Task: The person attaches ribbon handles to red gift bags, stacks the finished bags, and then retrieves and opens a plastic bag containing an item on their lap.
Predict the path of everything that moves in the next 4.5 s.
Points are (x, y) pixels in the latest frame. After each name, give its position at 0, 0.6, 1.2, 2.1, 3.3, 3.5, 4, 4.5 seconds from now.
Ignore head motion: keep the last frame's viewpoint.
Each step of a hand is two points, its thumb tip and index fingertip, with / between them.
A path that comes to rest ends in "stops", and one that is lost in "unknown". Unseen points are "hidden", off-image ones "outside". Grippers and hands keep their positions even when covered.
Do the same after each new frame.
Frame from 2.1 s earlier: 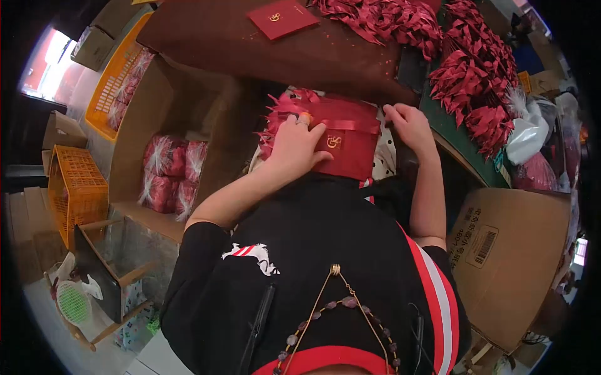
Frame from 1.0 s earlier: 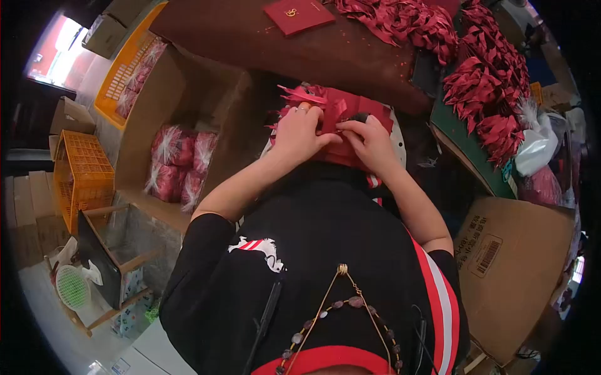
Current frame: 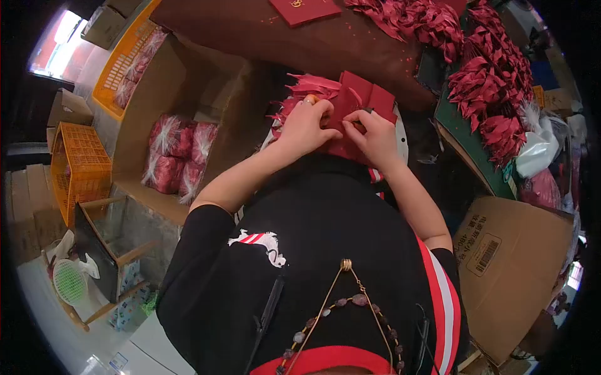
red gift bag with gold logo: (359, 117) (361, 114) (361, 112) (347, 118) (359, 121) (360, 120) (358, 120) (352, 124)
red satin ribbon: (355, 97) (356, 100) (356, 98) (339, 105) (349, 108) (348, 108) (341, 104) (302, 111)
left hand: (337, 137)/(327, 113) (332, 122)/(327, 118) (335, 120)/(331, 115) (312, 108)/(318, 100) (330, 129)/(332, 121) (329, 129)/(331, 121) (336, 124)/(335, 116) (269, 96)/(267, 93)
right hand: (346, 125)/(350, 121) (342, 125)/(346, 123) (345, 126)/(349, 120) (341, 129)/(345, 127) (340, 132)/(344, 129) (340, 131)/(345, 127) (345, 140)/(359, 100) (340, 158)/(362, 94)

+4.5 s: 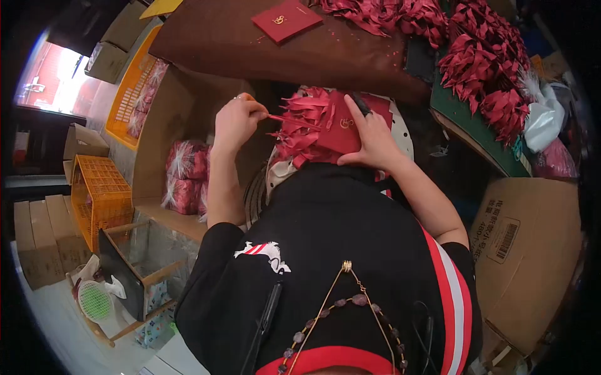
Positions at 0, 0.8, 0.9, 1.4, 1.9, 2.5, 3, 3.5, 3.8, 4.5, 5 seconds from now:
red gift bag with gold logo: (286, 21) (289, 19) (292, 20) outside (348, 101) (340, 133) (348, 135) (348, 134) (346, 133) (346, 131) (333, 115)
red satin ribbon: (300, 122) (332, 119) (332, 119) (332, 119) hidden hidden hidden hidden hidden hidden hidden
red satin ribbon: hidden (367, 26) (367, 26) outside hidden hidden hidden hidden (401, 133) (401, 133) hidden
left hand: (265, 112)/(262, 109) (294, 41)/(283, 28) (294, 44)/(287, 40) (265, 18)/(264, 14) (300, 76)/(317, 71) (312, 101)/(308, 100) (331, 137)/(318, 113) (330, 125)/(324, 105) (330, 124)/(325, 104) (337, 126)/(335, 104) (317, 105)/(315, 89)
right hand: (340, 161)/(350, 95) (382, 39)/(388, 37) (383, 37)/(388, 36) outside (388, 58)/(380, 51) (364, 111)/(361, 106) (369, 120)/(370, 115) (358, 111)/(356, 101) (345, 113)/(347, 107) (348, 117)/(351, 113) (362, 114)/(366, 112)

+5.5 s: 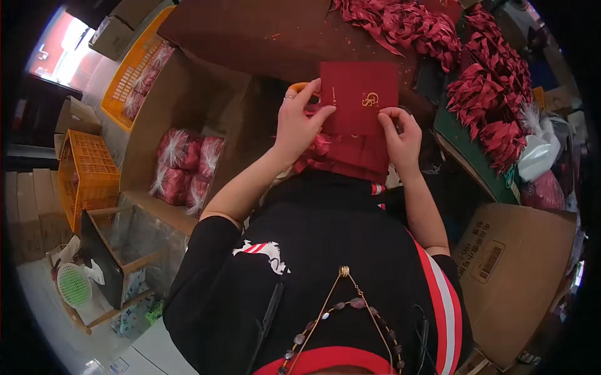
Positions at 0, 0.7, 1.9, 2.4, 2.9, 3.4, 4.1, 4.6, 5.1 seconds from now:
red gift bag with gold logo: (359, 98) (361, 104) (355, 105) (363, 123) (357, 126) (352, 143) (355, 145) (357, 143) (364, 148)
red satin ribbon: hidden hidden (379, 132) (379, 140) (393, 147) (407, 156) (406, 155) (409, 157) (349, 123)
left hand: (332, 109)/(322, 82) (321, 104)/(317, 94) (339, 109)/(320, 98) (344, 120)/(328, 84) (339, 115)/(331, 103) (345, 122)/(339, 105) (350, 131)/(349, 113) (343, 130)/(348, 116) (326, 115)/(328, 109)
right hand: (382, 114)/(382, 113) (367, 126)/(367, 123) (386, 126)/(385, 124) (377, 123)/(377, 123) (380, 117)/(383, 115) (356, 116)/(361, 113) (356, 121)/(359, 118) (359, 124)/(368, 113) (372, 117)/(372, 115)

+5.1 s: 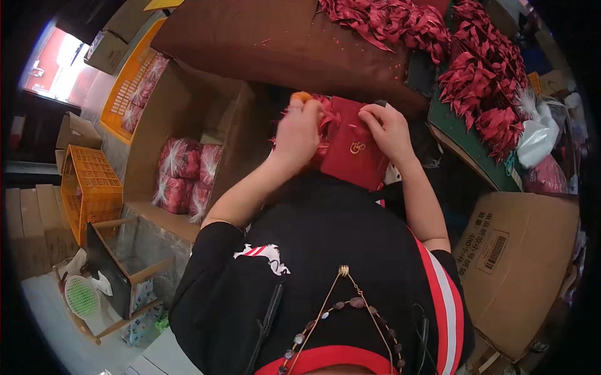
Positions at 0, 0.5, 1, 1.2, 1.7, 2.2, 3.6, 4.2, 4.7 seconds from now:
red gift bag with gold logo: (357, 145) (360, 145) (364, 147) (364, 147) (367, 146) (361, 138) (361, 130) (358, 130) (354, 132)
red satin ribbon: (340, 122) (350, 124) (354, 123) (390, 142) (389, 131) (358, 109) (338, 102) (356, 117) (353, 114)
left hand: (317, 115)/(319, 109) (349, 154)/(331, 129) (349, 152)/(333, 130) (350, 152)/(332, 129) (343, 162)/(336, 130) (340, 145)/(332, 122) (337, 139)/(339, 130) (333, 142)/(337, 133) (330, 146)/(331, 139)
right hand: (363, 114)/(363, 112) (384, 103)/(382, 103) (407, 148)/(404, 176) (398, 151)/(393, 171) (439, 132)/(434, 128) (389, 127)/(387, 120) (343, 137)/(346, 135) (345, 144)/(349, 140) (343, 156)/(348, 121)

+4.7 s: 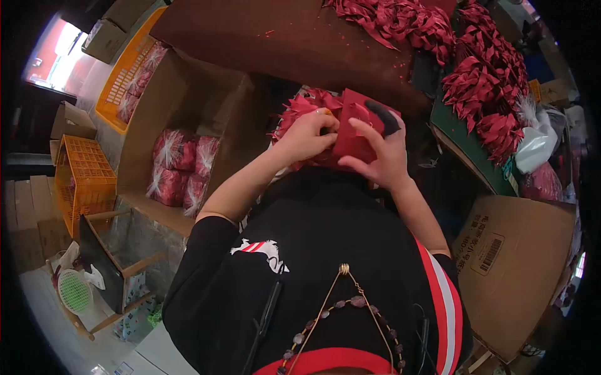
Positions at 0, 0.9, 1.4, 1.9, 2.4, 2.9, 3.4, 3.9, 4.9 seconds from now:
red gift bag with gold logo: (359, 129) (355, 87) (355, 131) (357, 131) (355, 132) (346, 136) (342, 138) (346, 137) (351, 137)
red satin ribbon: (357, 111) (351, 82) hidden hidden hidden hidden hidden hidden hidden
red satin ribbon: hidden hidden (387, 42) (393, 27) (440, 87) (417, 114) (399, 134) (399, 135) (400, 145)
left hand: (332, 142)/(334, 135) (298, 96)/(283, 64) (334, 120)/(321, 83) (341, 131)/(333, 110) (340, 133)/(325, 106) (331, 124)/(327, 105) (332, 126)/(331, 106) (336, 127)/(333, 108) (338, 128)/(337, 109)
right hand: (347, 153)/(355, 119) (420, 114)/(423, 104) (402, 49)/(409, 41) (410, 40)/(413, 34) (489, 61)/(490, 49) (354, 112)/(353, 104) (345, 117)/(350, 114) stops

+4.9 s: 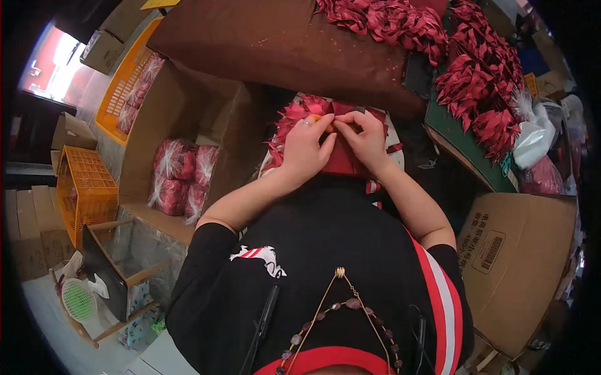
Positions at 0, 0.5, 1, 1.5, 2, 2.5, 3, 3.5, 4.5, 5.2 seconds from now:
red gift bag with gold logo: (346, 142) (347, 146) (350, 149) (353, 135) (353, 134) (352, 132) (349, 128) (345, 133) (351, 135) (350, 128)
red satin ribbon: hidden hidden hidden (333, 91) (325, 95) (324, 95) (326, 88) (331, 90) (329, 97) (319, 97)
red satin ribbon: (394, 148) (395, 149) (344, 126) (364, 110) (369, 119) (378, 110) (363, 106) (353, 106) stops
left hand: (332, 134)/(330, 115) (330, 132)/(332, 121) (324, 128)/(321, 120) (327, 126)/(316, 102) (335, 145)/(322, 115) (337, 144)/(321, 114) (333, 138)/(311, 116) (328, 131)/(319, 113) (330, 135)/(327, 121) (324, 135)/(325, 124)
right hand: (338, 124)/(339, 117) (344, 127)/(348, 119) (347, 131)/(348, 114) (358, 113)/(363, 99) (398, 157)/(400, 145) (417, 124)/(418, 119) (378, 98)/(373, 91) (337, 123)/(341, 120) (336, 131)/(341, 129) (334, 132)/(339, 130)

